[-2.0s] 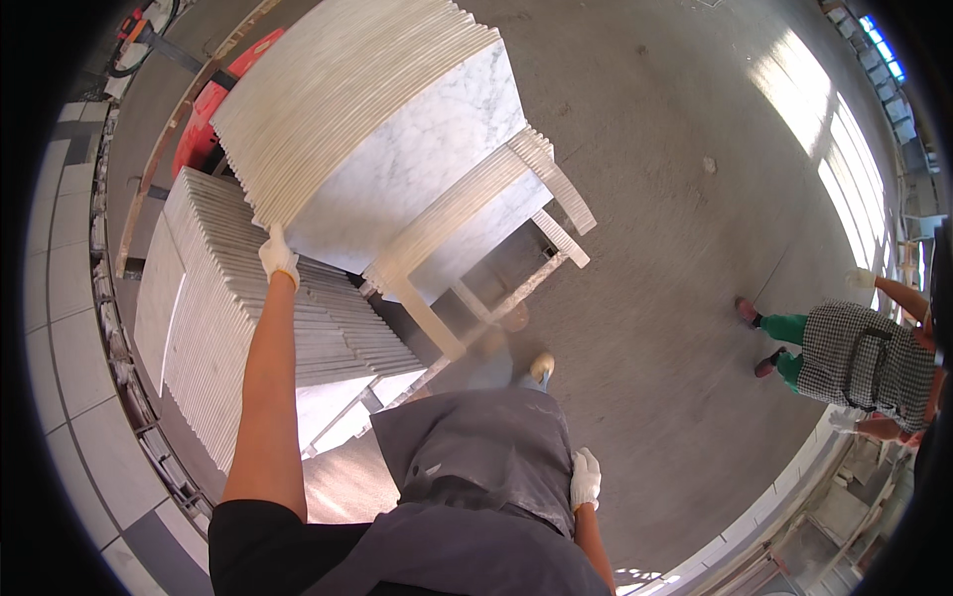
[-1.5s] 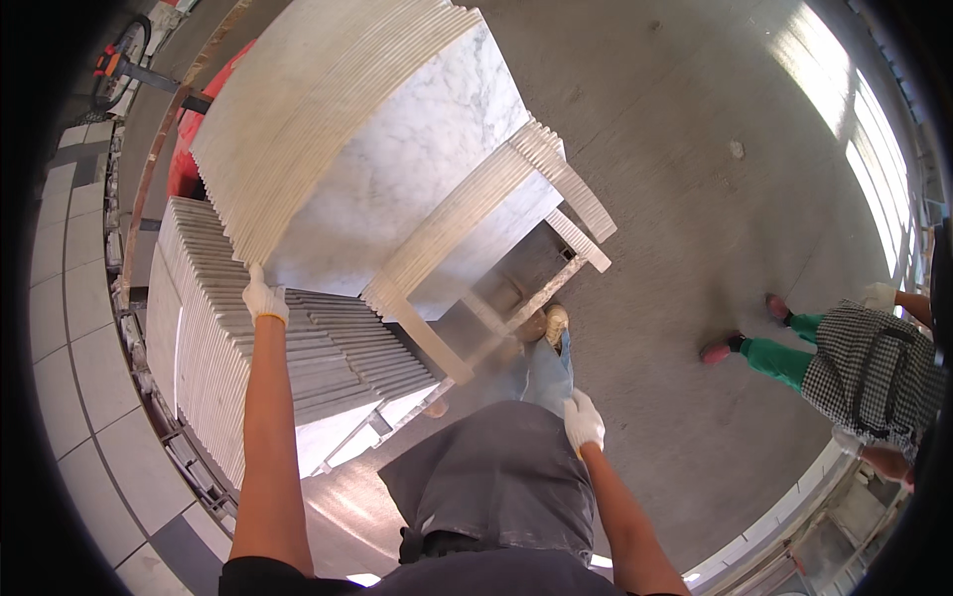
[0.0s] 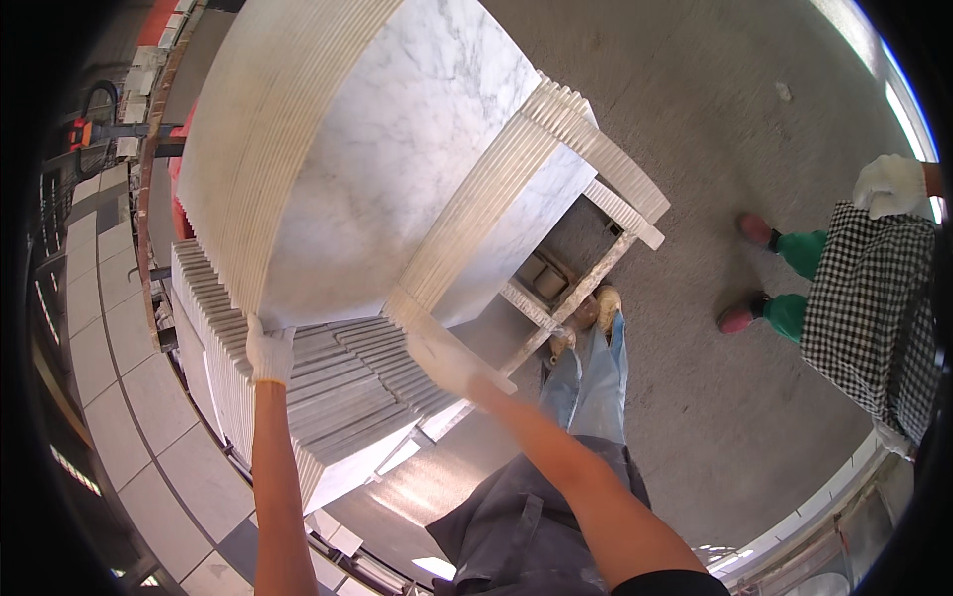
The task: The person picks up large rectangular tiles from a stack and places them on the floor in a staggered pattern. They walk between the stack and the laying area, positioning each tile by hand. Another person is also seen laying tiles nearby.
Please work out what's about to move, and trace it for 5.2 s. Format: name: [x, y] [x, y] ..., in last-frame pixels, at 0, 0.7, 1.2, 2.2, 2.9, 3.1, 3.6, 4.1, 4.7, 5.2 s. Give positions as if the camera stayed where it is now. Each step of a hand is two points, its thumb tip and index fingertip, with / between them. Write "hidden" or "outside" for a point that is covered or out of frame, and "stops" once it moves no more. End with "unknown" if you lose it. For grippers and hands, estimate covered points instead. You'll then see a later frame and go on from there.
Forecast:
white marble tile: [390, 167] [390, 167] [390, 167] [385, 167] [389, 175] [398, 176] [458, 203] [484, 221] [560, 348] [557, 349]
left hand: [247, 314]/[262, 309] [250, 296]/[266, 295] [252, 293]/[265, 292] [255, 295]/[269, 297] [266, 324]/[279, 317] [273, 340]/[286, 333] [352, 351]/[338, 343] [360, 358]/[351, 350] [364, 431]/[361, 414] [314, 503]/[325, 433]
right hand: [417, 348]/[415, 338] [588, 442]/[583, 437] [592, 439]/[591, 429] [596, 431]/[595, 423] [578, 216]/[577, 204] [561, 105]/[565, 78] [564, 15]/[538, 44] [577, 42]/[562, 55] [744, 239]/[733, 236] [756, 294]/[738, 295]

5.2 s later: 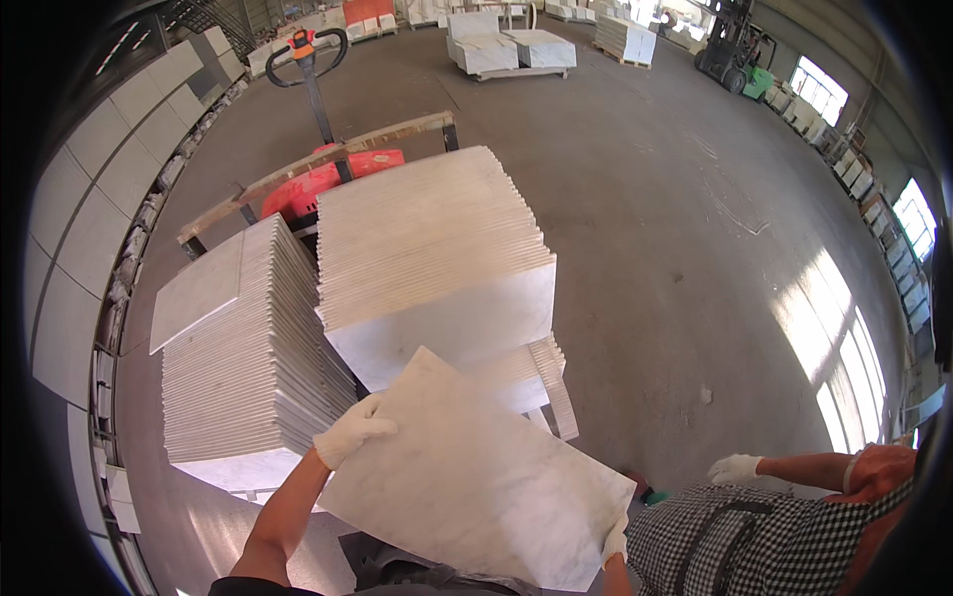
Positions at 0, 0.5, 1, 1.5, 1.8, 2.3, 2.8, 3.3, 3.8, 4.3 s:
white marble tile: [471, 480] [470, 472] [437, 486] [418, 507] [415, 523] [367, 558] [376, 553] [337, 578] [351, 568] [356, 550]
left hand: [397, 430]/[410, 411] [402, 441]/[411, 417] [329, 463]/[347, 441] [300, 472]/[316, 453] [293, 503]/[307, 478] [256, 542]/[259, 528] [240, 569]/[239, 557] [225, 591]/[225, 588] [242, 568]/[240, 562] [253, 543]/[252, 537]
right hand: [609, 496]/[598, 498] [603, 483]/[590, 488] [582, 546]/[573, 547] [565, 575]/[553, 579] [565, 577]/[559, 576] [476, 595]/[463, 578] [450, 587]/[455, 577] [366, 574]/[385, 556] [389, 551]/[391, 542] [397, 527]/[400, 521]

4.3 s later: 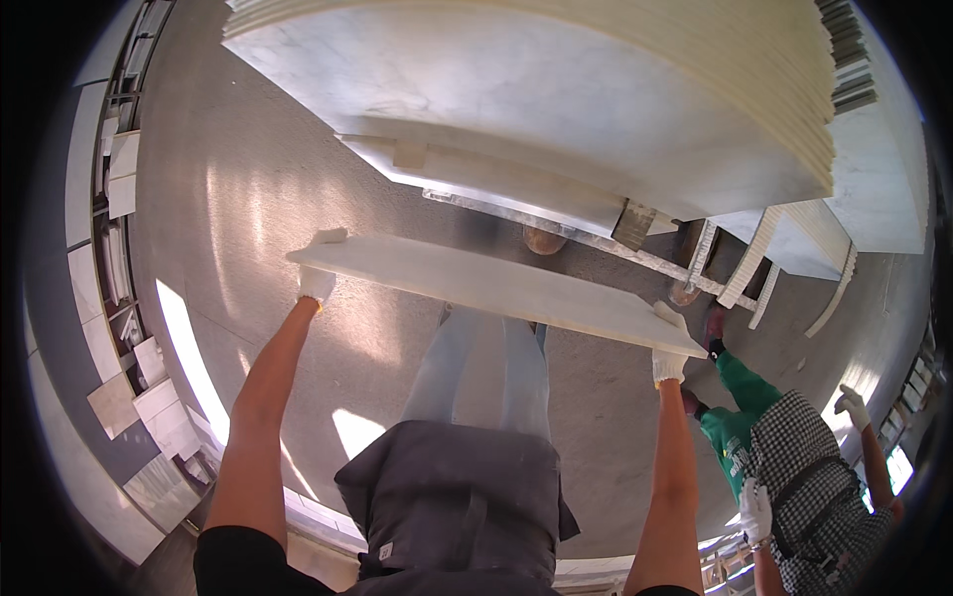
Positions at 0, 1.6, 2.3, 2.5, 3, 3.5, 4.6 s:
white marble tile: [499, 289] [498, 244] [510, 224] [510, 221] [517, 219] [520, 215] [509, 205]
left hand: [341, 250]/[341, 235] [368, 194]/[369, 184] [370, 187]/[368, 175] [371, 189]/[360, 170] [364, 190]/[356, 172] [368, 181]/[356, 162] [367, 177]/[362, 154]
right hand: [664, 319]/[662, 307] [634, 284]/[635, 271] [635, 267]/[637, 261] [631, 268]/[631, 263] [636, 231]/[648, 227] [651, 236]/[641, 243] [628, 239]/[631, 244]

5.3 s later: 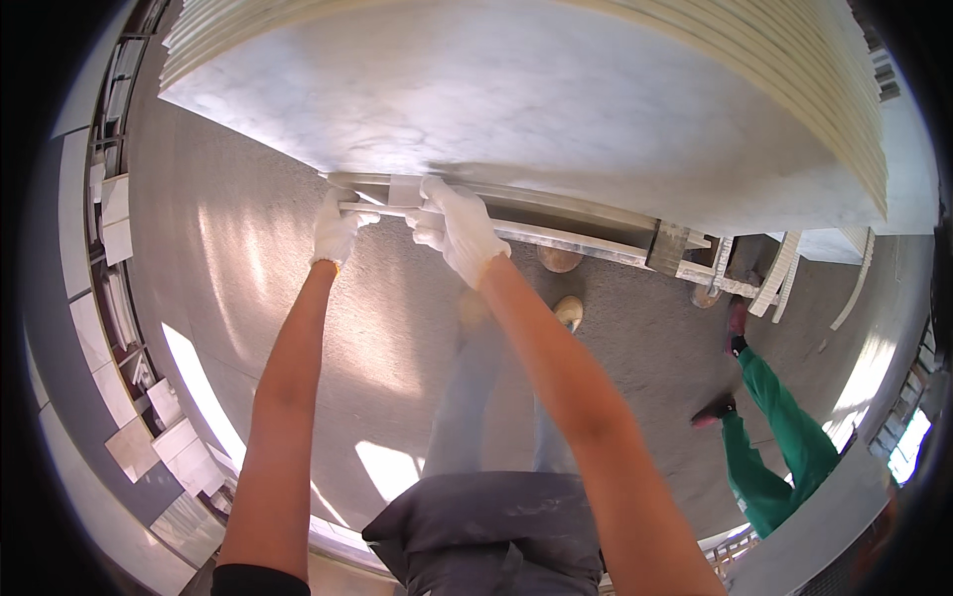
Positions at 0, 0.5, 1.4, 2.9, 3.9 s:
white marble tile: [514, 228] [538, 217] stops
left hand: [360, 214]/[352, 191] [367, 203]/[343, 199] [601, 361]/[591, 367] [768, 226]/[735, 209] [787, 184]/[748, 178]
right hand: [425, 181]/[421, 197] [459, 239]/[450, 235] [632, 486]/[628, 485] [821, 287]/[819, 281] [865, 255]/[856, 256]

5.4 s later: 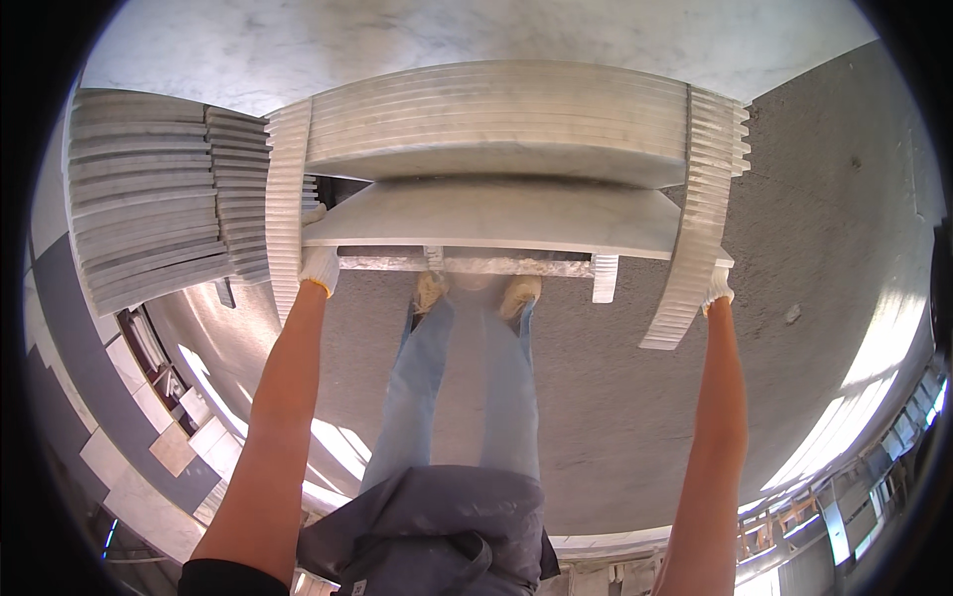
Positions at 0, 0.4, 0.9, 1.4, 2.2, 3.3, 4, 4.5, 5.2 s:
white marble tile: [506, 218] [514, 250] [558, 425] [527, 522] [371, 584] [288, 536] [303, 540] stops
left hand: [319, 213]/[325, 213] [350, 234]/[342, 220] [401, 304]/[413, 254] [160, 476]/[218, 391] outside/[205, 570] [303, 595]/[298, 580] [322, 594]/[324, 584] [318, 582]/[320, 575] [324, 576]/[326, 572]
right hand: [696, 236]/[697, 221] [698, 295]/[699, 286] [698, 516]/[700, 507] [770, 535]/[747, 505] outside/[692, 528] [182, 483]/[187, 453] [223, 490]/[222, 468] [234, 501]/[233, 484] [260, 513]/[260, 504]

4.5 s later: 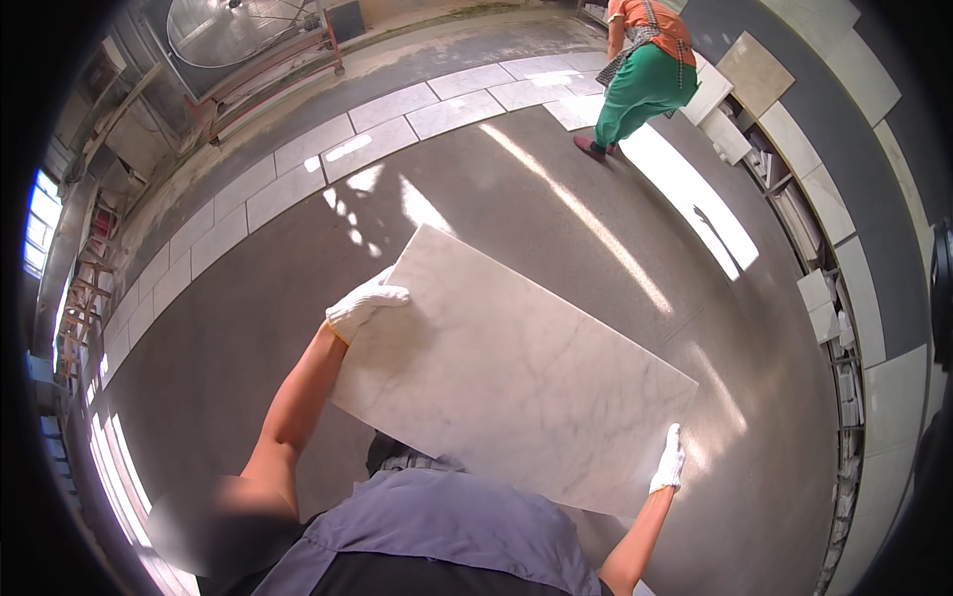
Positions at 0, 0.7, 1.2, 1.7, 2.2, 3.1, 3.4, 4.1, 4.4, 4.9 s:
white marble tile: [506, 380] [507, 164] [475, 108] [459, 78] [454, 78] [462, 101] [483, 88] [509, 91] [515, 81] [533, 54]
left hand: [409, 297]/[421, 261] [428, 109]/[430, 115] [422, 59]/[423, 63] [405, 43]/[403, 50] [405, 55]/[402, 61] [425, 73]/[422, 77] [457, 63]/[455, 67] [485, 68]/[485, 75] [491, 58]/[492, 65] [512, 39]/[513, 45]
right hand: [674, 425]/[667, 434] [632, 190]/[632, 210] [582, 139]/[588, 164] [535, 101]/[547, 120] [516, 97]/[526, 111] [506, 128]/[513, 138] [513, 110]/[522, 127] [514, 96]/[506, 106] [522, 91]/[514, 98] [543, 65]/[536, 69]

